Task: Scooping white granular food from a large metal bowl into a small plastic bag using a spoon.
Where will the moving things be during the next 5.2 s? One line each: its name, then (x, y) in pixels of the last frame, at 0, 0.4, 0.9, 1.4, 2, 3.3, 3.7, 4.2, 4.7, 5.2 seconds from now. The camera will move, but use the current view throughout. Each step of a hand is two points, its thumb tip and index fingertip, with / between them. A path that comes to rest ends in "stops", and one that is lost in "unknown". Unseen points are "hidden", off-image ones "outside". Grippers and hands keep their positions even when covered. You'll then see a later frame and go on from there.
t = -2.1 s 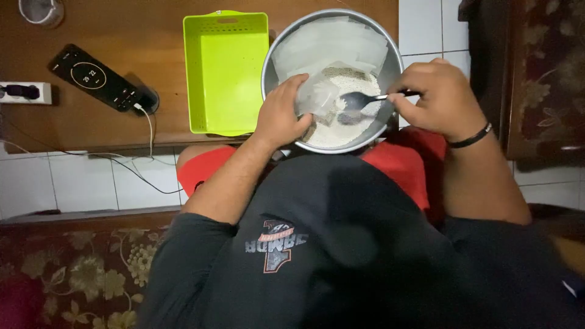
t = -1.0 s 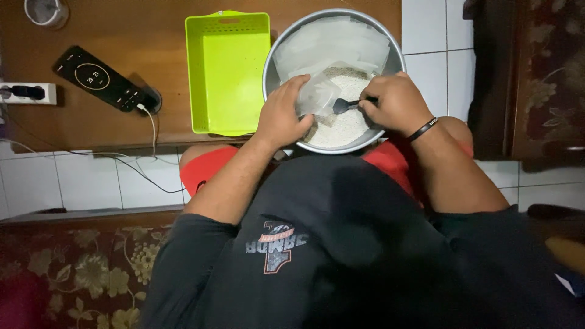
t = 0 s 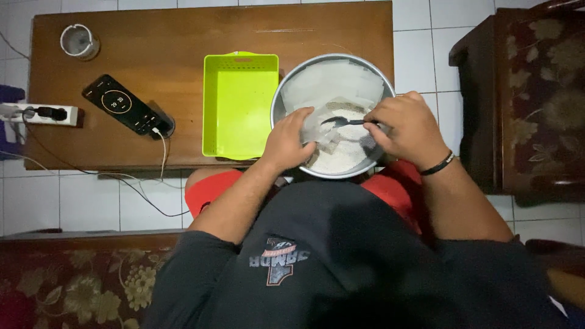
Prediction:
black plastic spoon: (356, 122) (381, 108) (358, 144) (357, 144) (380, 118) (368, 143) (361, 149) (376, 129) (351, 118) (368, 124)
right hand: (366, 124)/(367, 122) (392, 109)/(392, 108) (367, 143)/(366, 140) (365, 140)/(366, 139) (391, 114)/(397, 116) (376, 142)/(377, 138) (368, 146)/(369, 144) (386, 129)/(390, 128) (362, 120)/(363, 118) (377, 127)/(385, 124)

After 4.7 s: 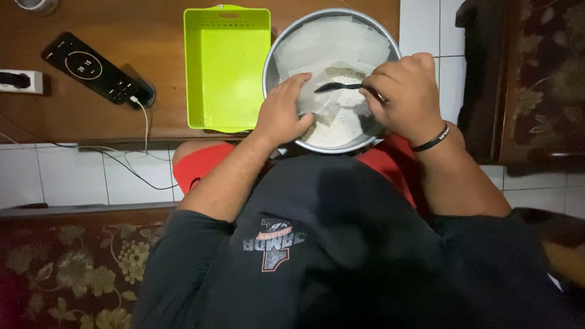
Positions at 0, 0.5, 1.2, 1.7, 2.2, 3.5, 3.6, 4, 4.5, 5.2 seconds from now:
black plastic spoon: (352, 87) (368, 93) (374, 99) (356, 86) (373, 102) (357, 87) (356, 88) (379, 84) (365, 104) (368, 104)
right hand: (364, 89)/(365, 87) (379, 97)/(387, 94) (382, 98)/(388, 99) (369, 91)/(376, 89) (385, 103)/(387, 101) (369, 88)/(373, 86) (368, 90)/(371, 88) (391, 87)/(397, 87) (375, 104)/(377, 103) (380, 102)/(383, 102)

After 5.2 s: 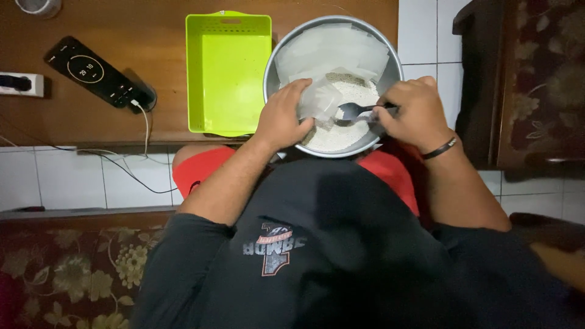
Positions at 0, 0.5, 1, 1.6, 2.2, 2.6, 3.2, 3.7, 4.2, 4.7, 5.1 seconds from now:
black plastic spoon: (367, 109) (364, 90) (376, 94) (346, 115) (373, 103) (367, 83) (348, 128) (363, 125) (356, 88) (338, 121) (342, 133)
right hand: (379, 107)/(382, 107) (375, 95)/(383, 90) (389, 93)/(396, 94) (353, 113)/(356, 111) (385, 101)/(389, 104) (381, 86)/(389, 85) (356, 127)/(360, 123) (369, 121)/(376, 121) (367, 89)/(376, 91) (351, 119)/(352, 119) (351, 129)/(355, 127)

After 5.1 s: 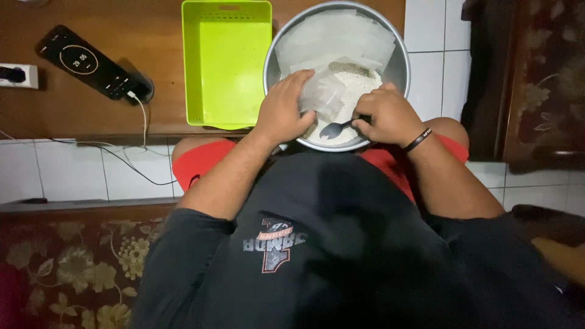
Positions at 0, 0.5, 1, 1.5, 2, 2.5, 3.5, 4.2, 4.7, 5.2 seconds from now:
black plastic spoon: (346, 125) (368, 115) (364, 82) (360, 116) (363, 116) (373, 111) (368, 82) (358, 65) (357, 98) (483, 74)
small clear plastic bag: (323, 94) (322, 95) (322, 96) (315, 89) (289, 77) (316, 92) (315, 88) (314, 82) stops
left hand: (311, 112)/(313, 72) (311, 112)/(312, 72) (312, 113)/(313, 73) (306, 107)/(304, 66) (290, 88)/(279, 56) (308, 109)/(307, 68) (309, 104)/(305, 65) (308, 95)/(303, 55) (309, 95)/(302, 58) (310, 96)/(305, 59)
right hand: (355, 121)/(359, 120) (379, 108)/(387, 113) (381, 84)/(384, 83) (369, 116)/(370, 114) (373, 116)/(375, 116) (385, 110)/(388, 110) (379, 87)/(383, 81) (371, 74)/(369, 71) (377, 105)/(371, 105) (490, 86)/(490, 80)

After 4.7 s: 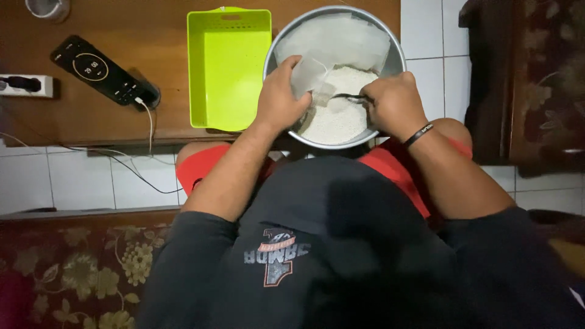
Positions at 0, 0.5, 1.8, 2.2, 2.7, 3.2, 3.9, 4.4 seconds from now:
black plastic spoon: (355, 97) (480, 70) (420, 48) (424, 51) (361, 89) (372, 89) (379, 73) (347, 54)
right hand: (375, 103)/(369, 104) (488, 83)/(487, 76) (398, 56)/(408, 44) (402, 75)/(412, 66) (380, 93)/(367, 80) (385, 91)/(387, 92) (394, 69)/(393, 70) (367, 60)/(356, 50)

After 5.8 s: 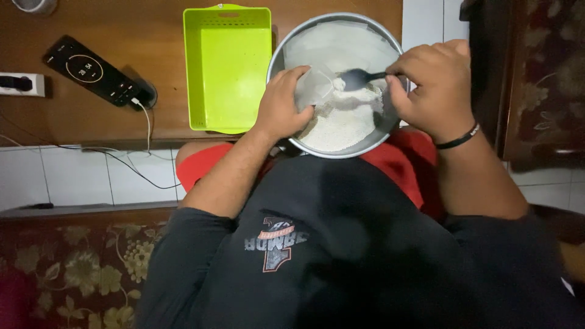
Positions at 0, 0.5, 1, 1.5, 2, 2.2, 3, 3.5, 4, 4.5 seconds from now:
black plastic spoon: (374, 77) (386, 66) (361, 113) (373, 101) (357, 73) (378, 78) (347, 129) (358, 75) (371, 99) (352, 132)
right hand: (391, 76)/(391, 78) (402, 72)/(403, 70) (372, 112)/(373, 113) (386, 97)/(387, 100) (376, 83)/(372, 79) (393, 83)/(392, 81) (358, 124)/(358, 127) (374, 82)/(372, 76) (385, 101)/(383, 100) (362, 127)/(363, 130)

